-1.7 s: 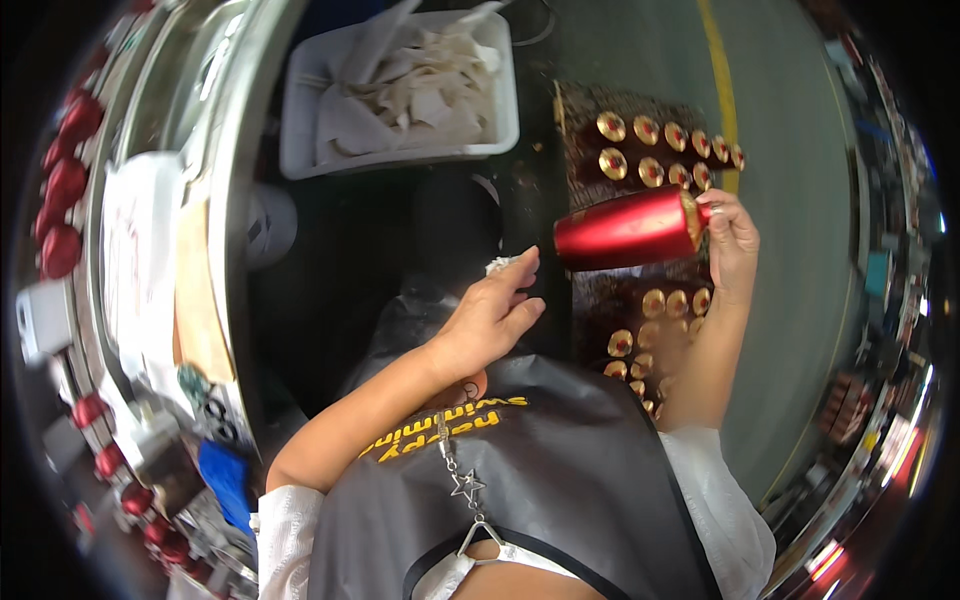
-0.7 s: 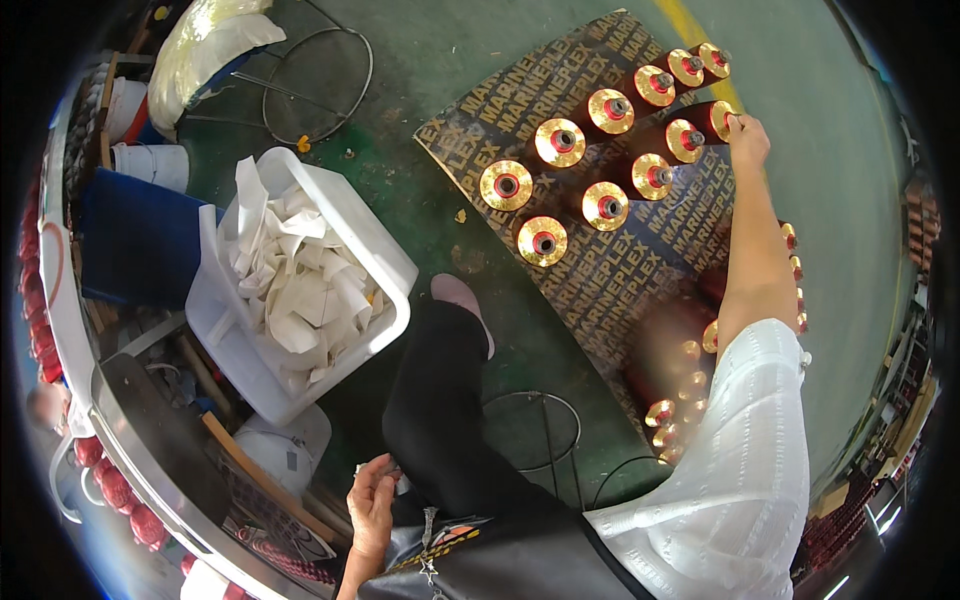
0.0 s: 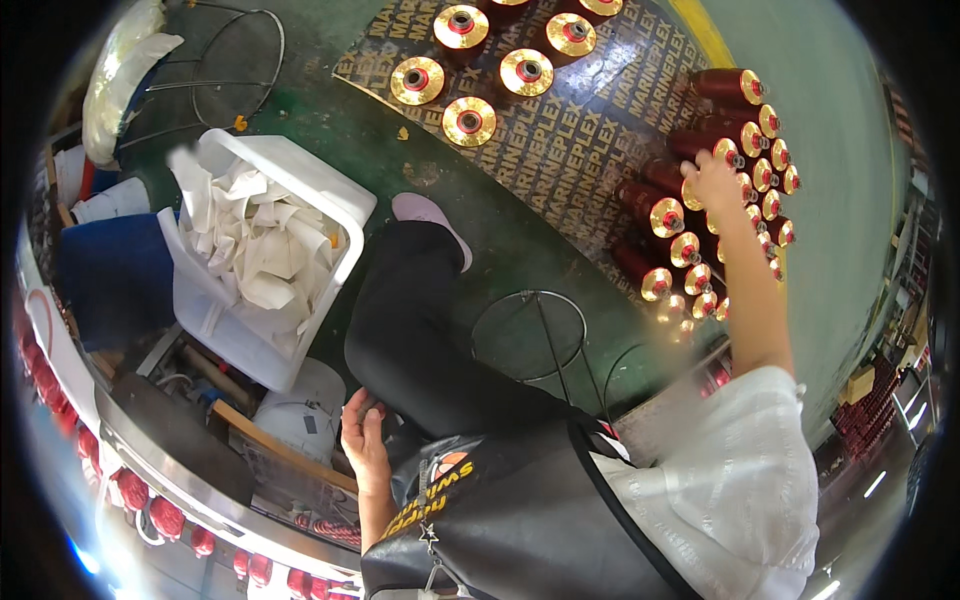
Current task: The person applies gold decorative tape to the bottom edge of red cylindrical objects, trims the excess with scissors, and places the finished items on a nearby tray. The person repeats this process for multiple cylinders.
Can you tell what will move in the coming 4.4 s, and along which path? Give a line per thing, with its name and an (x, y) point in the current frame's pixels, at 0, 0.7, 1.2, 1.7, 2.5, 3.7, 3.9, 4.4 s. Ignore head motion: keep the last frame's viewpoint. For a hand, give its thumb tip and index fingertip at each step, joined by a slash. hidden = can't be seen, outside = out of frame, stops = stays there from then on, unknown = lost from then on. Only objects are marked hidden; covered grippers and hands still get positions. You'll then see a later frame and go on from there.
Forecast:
red bottle with gold top: (677, 183) (632, 203) outside outside outside stops
left hand: (370, 410)/(365, 389) (403, 454)/(384, 442) outside outside (446, 593)/outside (444, 594)/outside (440, 594)/outside (440, 596)/outside
right hand: (686, 159)/(701, 159) (635, 195)/(645, 178) outside outside outside (429, 584)/outside stops

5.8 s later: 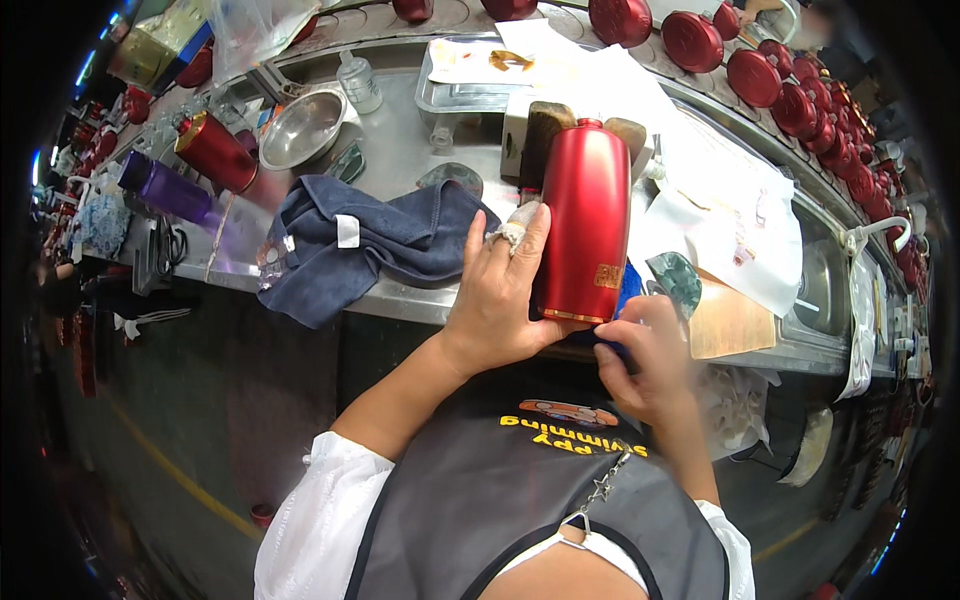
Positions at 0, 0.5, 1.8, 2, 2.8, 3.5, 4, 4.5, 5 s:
thin gold tape strip: hidden hidden (699, 258) (693, 233) (680, 207) (677, 241) (667, 259) hidden hidden
left hand: (582, 324)/(543, 204) (573, 331)/(526, 207) (620, 232)/(620, 186) (690, 231)/(678, 201) (639, 192)/(627, 190) (671, 235)/(673, 205) (665, 231)/(660, 213) (646, 202)/(638, 188) (565, 281)/(545, 222)
right hand: (609, 342)/(610, 322) (711, 275)/(710, 267) (708, 225)/(706, 218) (696, 249)/(698, 237) (725, 220)/(723, 223) (664, 251)/(683, 149) (670, 251)/(669, 179) (696, 177)/(697, 185) (710, 156)/(714, 159)

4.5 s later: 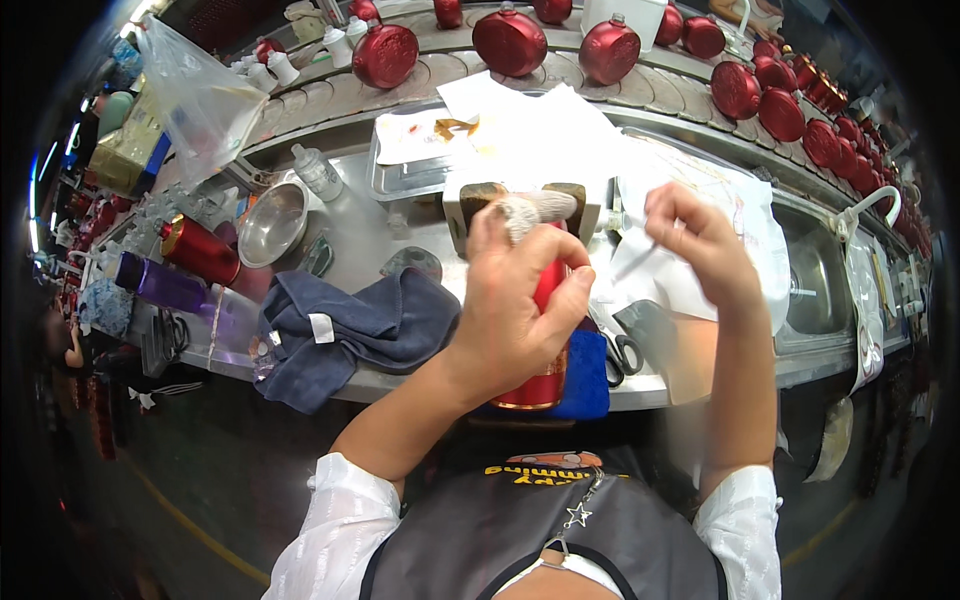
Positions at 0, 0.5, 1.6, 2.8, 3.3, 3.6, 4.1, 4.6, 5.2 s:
red bottle with gold top: (540, 304) (540, 304) (521, 291) (522, 298) (525, 302) (532, 309) stops
thin gold tape strip: hidden hidden (541, 383) (545, 393) (546, 395) (553, 401) stops
left hand: (582, 281)/(573, 267) (515, 368)/(490, 311) (534, 374)/(488, 292) (536, 391)/(487, 303) (542, 394)/(492, 305) stops
right hand: (651, 225)/(654, 231) (679, 179)/(684, 181) (558, 384)/(574, 389) (555, 394)/(576, 400) (557, 397)/(578, 403) stops

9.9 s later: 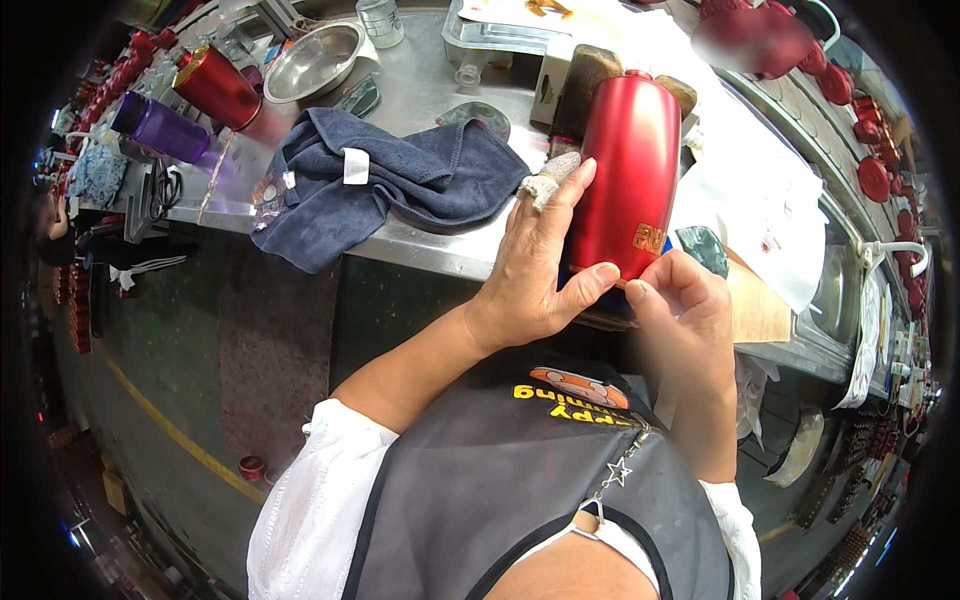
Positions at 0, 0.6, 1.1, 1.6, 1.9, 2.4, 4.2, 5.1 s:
black-handled scissors: hidden hidden hidden hidden hidden hidden (675, 285) (621, 373)
right hand: (627, 284)/(644, 298) (629, 284)/(646, 300) (631, 283)/(647, 298) (626, 282)/(644, 297) (627, 283)/(644, 299) (633, 286)/(652, 303) (679, 300)/(695, 291) (602, 407)/(636, 393)

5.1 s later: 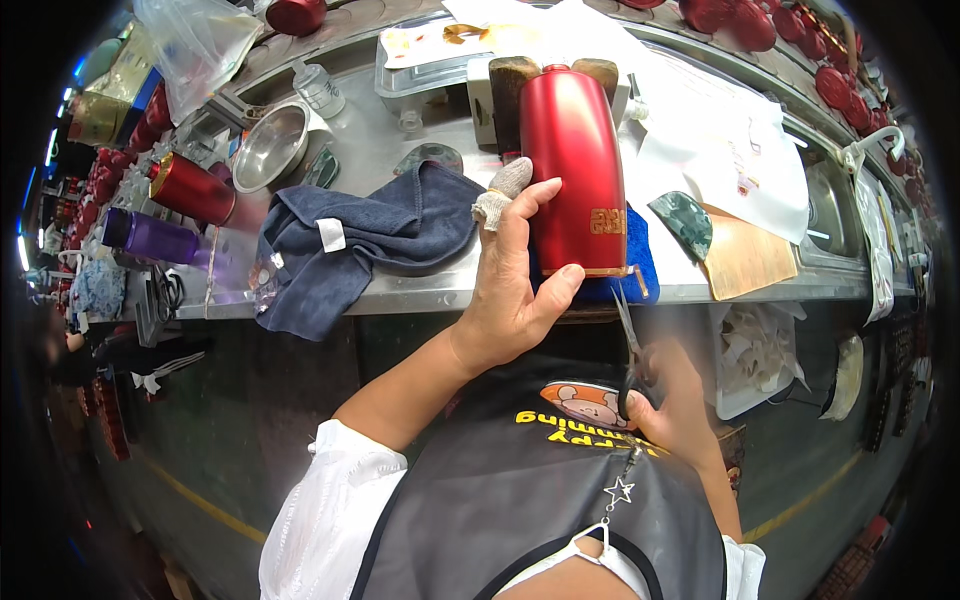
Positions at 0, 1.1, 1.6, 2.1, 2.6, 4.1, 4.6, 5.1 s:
red bottle with gold top: (574, 172) (572, 173) (571, 171) (571, 171) (572, 171) (450, 295) (434, 326) (423, 339)
black-handled scissors: (633, 360) (612, 365) (688, 313) (665, 262) hidden (682, 280) stops
left hand: (565, 267)/(547, 182) (575, 268)/(554, 183) (574, 310)/(598, 307) (553, 311)/(567, 313) (527, 204)/(493, 156) (359, 286)/(478, 217) (456, 380)/(392, 218) (474, 364)/(361, 284)
right hand: (624, 398)/(653, 376) (595, 403)/(629, 391) (666, 349)/(682, 363) (666, 278)/(687, 275) (608, 296)/(638, 211) (522, 387)/(510, 324) (555, 244)/(524, 191) (525, 296)/(499, 262)

